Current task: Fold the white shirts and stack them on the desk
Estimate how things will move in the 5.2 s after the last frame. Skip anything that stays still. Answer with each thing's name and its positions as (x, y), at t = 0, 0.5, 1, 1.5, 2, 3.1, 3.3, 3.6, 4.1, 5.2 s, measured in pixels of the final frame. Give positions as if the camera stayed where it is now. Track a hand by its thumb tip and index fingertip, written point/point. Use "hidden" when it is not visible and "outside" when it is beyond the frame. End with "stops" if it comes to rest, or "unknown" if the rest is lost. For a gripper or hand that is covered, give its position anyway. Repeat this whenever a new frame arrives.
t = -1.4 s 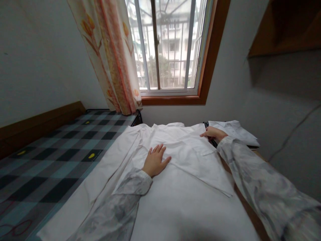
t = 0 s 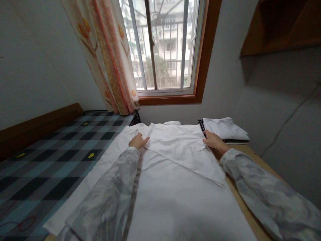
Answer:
left hand: (149, 138)/(143, 137) (139, 140)/(138, 142) (157, 145)/(153, 138) (150, 137)/(143, 137) (164, 137)/(163, 135) (159, 137)/(154, 132) (151, 136)/(145, 132) (147, 136)/(142, 134) (141, 134)/(140, 136) (144, 138)/(142, 140)
right hand: (205, 139)/(203, 135) (204, 140)/(201, 136) (184, 143)/(185, 135) (185, 140)/(190, 135) (187, 147)/(191, 149) (186, 162)/(183, 149) (190, 164)/(187, 150) (190, 164)/(187, 150) (190, 164)/(188, 150) (195, 165)/(192, 152)

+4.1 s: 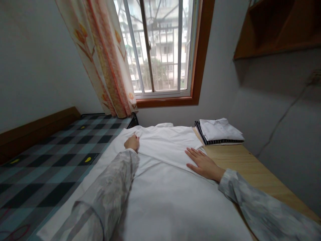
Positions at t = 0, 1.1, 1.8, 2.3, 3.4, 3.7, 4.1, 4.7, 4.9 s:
left hand: (139, 136)/(138, 139) (142, 141)/(139, 143) (140, 139)/(139, 141) (172, 140)/(169, 139) (139, 161)/(131, 163) (132, 165)/(123, 167) (132, 167)/(124, 168) (130, 169)/(122, 169) (133, 159)/(128, 159)
right hand: (188, 165)/(185, 152) (192, 167)/(189, 154) (194, 162)/(191, 153) (198, 155)/(195, 150) (199, 156)/(196, 147) (198, 156)/(196, 146) (199, 154)/(195, 144) (203, 147)/(200, 148) (199, 147)/(194, 143)

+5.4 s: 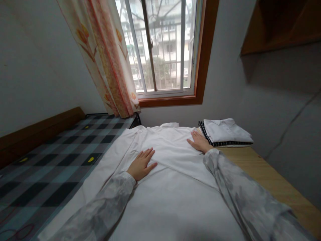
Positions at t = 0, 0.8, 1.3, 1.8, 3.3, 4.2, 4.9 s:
white long-sleeved shirt: (175, 169) (174, 170) (173, 171) (171, 173) (173, 175) (174, 174) (169, 177)
left hand: (157, 164)/(156, 152) (150, 154)/(151, 151) (143, 143)/(141, 146) unknown
right hand: (188, 140)/(192, 133) (181, 143)/(185, 136) (170, 154)/(170, 144) (169, 155)/(168, 145) (172, 151)/(171, 143) (200, 155)/(192, 148) (192, 137)/(193, 130)

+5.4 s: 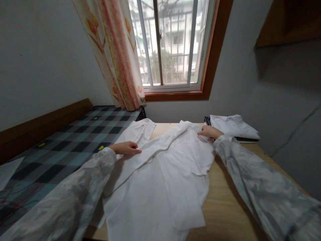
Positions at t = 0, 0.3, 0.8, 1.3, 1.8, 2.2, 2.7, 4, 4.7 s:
white long-sleeved shirt: (166, 167) (165, 167) (173, 158) (194, 163) (191, 165) (193, 163) (195, 165) (195, 168) (195, 169)
left hand: (142, 153)/(136, 153) (134, 158)/(129, 156) (143, 134)/(141, 136) (162, 144)/(162, 138) (154, 146)/(153, 148) (154, 147)/(153, 148) (153, 152)/(151, 154) (170, 150)/(171, 147) (161, 152)/(160, 152)
right hand: (198, 134)/(200, 132) (194, 133)/(197, 129) (218, 130)/(218, 129) (246, 147)/(251, 139) (216, 143)/(207, 136) (233, 133)/(226, 128) (239, 138)/(228, 130) (198, 146)/(190, 140) (197, 154)/(189, 146)

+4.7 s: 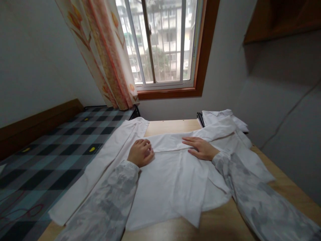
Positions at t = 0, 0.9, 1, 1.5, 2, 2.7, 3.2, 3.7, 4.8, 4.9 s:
white long-sleeved shirt: (187, 165) (187, 166) (188, 166) (187, 165) (186, 157) (187, 158) (189, 146) stops
left hand: (153, 151)/(152, 151) (170, 147)/(167, 136) (167, 148)/(165, 138) (149, 171)/(155, 153) (151, 156)/(155, 144) (140, 185)/(149, 179) (145, 150)/(142, 154) (142, 144)/(138, 153) (145, 143)/(140, 145) (151, 144)/(149, 142)
right hand: (189, 151)/(181, 143) (191, 144)/(190, 134) (192, 144)/(191, 135) (214, 161)/(208, 146) (210, 155)/(206, 143) (240, 176)/(228, 171) (233, 150)/(233, 151) (234, 145)/(234, 146) (237, 149)/(237, 147) (236, 149)/(236, 142)

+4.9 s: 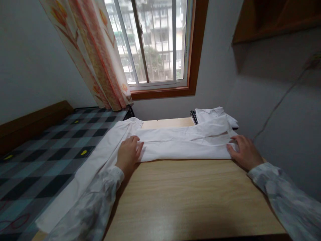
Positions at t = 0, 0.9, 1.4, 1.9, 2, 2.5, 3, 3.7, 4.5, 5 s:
white long-sleeved shirt: (183, 143) (183, 143) (184, 142) (184, 142) (184, 142) (183, 142) (183, 142) (183, 142) (187, 154) (186, 154)
left hand: (144, 144)/(143, 141) (172, 153)/(168, 146) (166, 146)/(163, 145) (173, 156)/(180, 147) (172, 154)/(177, 144) (164, 148)/(167, 142) (160, 145)/(161, 143) (158, 148)/(160, 139) (156, 158)/(156, 152) (156, 153)/(160, 143)
right hand: (227, 145)/(227, 138) (190, 150)/(191, 148) (190, 143)/(191, 142) (190, 141)/(189, 140) (190, 140)/(189, 141) (191, 141)/(186, 140) (191, 142)/(186, 141) (194, 143)/(194, 135) unknown

